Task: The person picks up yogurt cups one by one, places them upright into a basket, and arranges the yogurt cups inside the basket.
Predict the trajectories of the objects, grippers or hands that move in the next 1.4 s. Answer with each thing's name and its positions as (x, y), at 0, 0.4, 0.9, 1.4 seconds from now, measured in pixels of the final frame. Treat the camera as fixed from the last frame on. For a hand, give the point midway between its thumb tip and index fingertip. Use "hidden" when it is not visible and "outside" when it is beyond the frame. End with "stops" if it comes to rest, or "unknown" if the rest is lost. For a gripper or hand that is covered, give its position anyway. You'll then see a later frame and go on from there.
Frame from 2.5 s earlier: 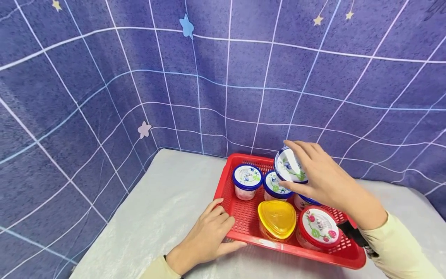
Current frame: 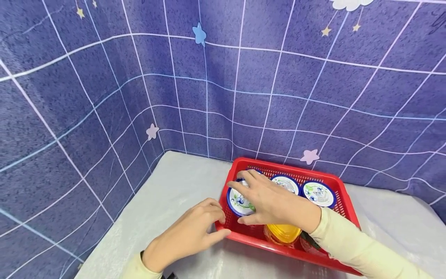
blue-lidded yogurt cup: (242, 200) (240, 210) (242, 209) (240, 213)
right hand: (227, 203) (225, 213) stops

